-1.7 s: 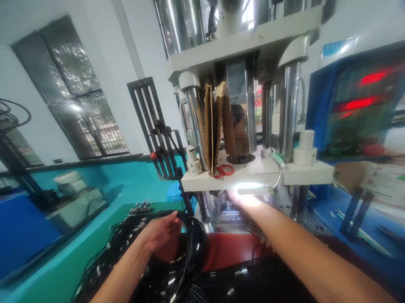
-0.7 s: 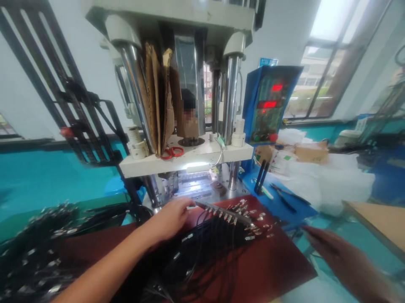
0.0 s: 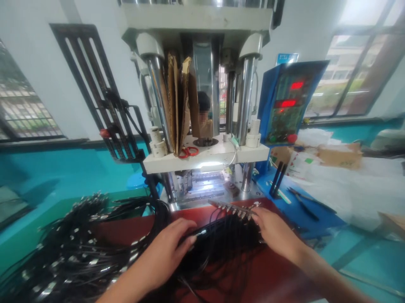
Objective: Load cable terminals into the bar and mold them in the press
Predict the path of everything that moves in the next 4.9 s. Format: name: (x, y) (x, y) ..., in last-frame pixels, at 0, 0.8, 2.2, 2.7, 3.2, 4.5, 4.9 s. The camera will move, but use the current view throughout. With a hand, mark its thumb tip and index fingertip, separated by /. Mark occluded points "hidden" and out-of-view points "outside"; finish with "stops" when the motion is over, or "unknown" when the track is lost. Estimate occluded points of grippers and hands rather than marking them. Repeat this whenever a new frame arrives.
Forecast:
slotted metal bar: (234, 210) (226, 182) hidden hidden hidden (207, 176) (206, 177)
bunch of black cables with metal terminals: (216, 240) (218, 238) (217, 203) (212, 198) stops
left hand: (195, 235)/(200, 226) (182, 272)/(193, 252) (195, 216)/(201, 212) (195, 204)/(199, 203) (197, 214)/(201, 210) (205, 200)/(203, 204) (203, 201)/(203, 203)
right hand: (256, 215)/(248, 212) (246, 182)/(245, 189) (223, 167)/(223, 167) (219, 168)/(219, 167) (220, 169)/(221, 167) (216, 174)/(217, 171) (216, 175)/(216, 172)

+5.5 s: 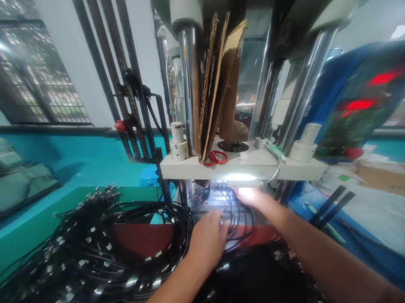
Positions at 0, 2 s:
left hand: (225, 222)/(225, 223) (215, 214)/(221, 207)

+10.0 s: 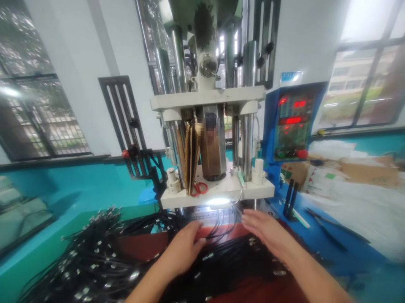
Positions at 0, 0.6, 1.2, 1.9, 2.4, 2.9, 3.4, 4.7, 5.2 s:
bunch of black cables with metal terminals: hidden hidden hidden (213, 251) (211, 245) (211, 244) (211, 244) (209, 257) (211, 271)
left hand: (203, 242)/(205, 227) (202, 244)/(211, 231) (194, 249)/(202, 242) (203, 255)/(204, 261) (202, 245)/(202, 256) (203, 257)/(202, 256) (202, 254)/(202, 255) (200, 270)/(202, 262) (194, 301)/(198, 277)
right hand: (244, 217)/(243, 213) (216, 222)/(215, 222) (230, 238)/(236, 245) (226, 250)/(226, 253) (222, 242)/(224, 248) (219, 243)/(221, 247) (221, 242)/(221, 245) (221, 255)/(221, 255) (233, 290)/(232, 278)

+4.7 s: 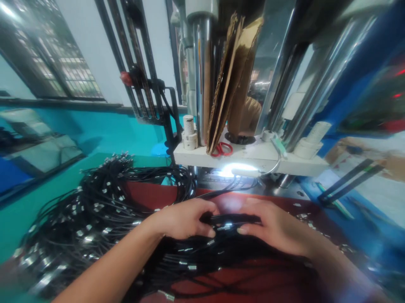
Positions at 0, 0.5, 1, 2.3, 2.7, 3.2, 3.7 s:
bunch of black cables with metal terminals: (227, 226) (228, 240) (229, 239) outside (283, 287) (291, 274) (286, 285)
left hand: (215, 236)/(216, 227) (206, 267)/(212, 243) (201, 259)/(211, 247) outside outside/(301, 285) (324, 292)/(308, 261) (310, 276)/(304, 265)
right hand: (242, 227)/(241, 227) (251, 263)/(252, 253) (254, 254)/(249, 253) (299, 288)/(269, 246) (323, 213)/(302, 198) (311, 216)/(299, 203) (322, 220)/(310, 209)

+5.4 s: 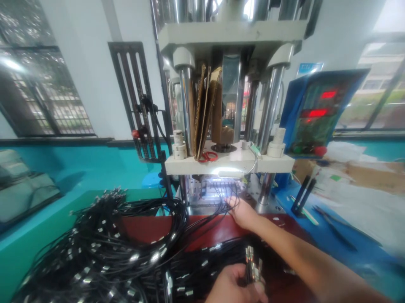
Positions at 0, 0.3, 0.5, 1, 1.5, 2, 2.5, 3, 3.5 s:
slotted metal bar: (223, 182) (235, 189) (247, 197) (293, 246) (277, 255) (273, 258) (270, 260) (264, 253) (272, 260)
bunch of black cables with metal terminals: (251, 276) (251, 272) (250, 281) (252, 300) outside outside outside outside outside
left hand: (268, 284)/(262, 284) (265, 280)/(258, 277) (268, 284)/(260, 279) (265, 291)/(262, 289) outside/(273, 302) outside outside outside outside/(271, 290)

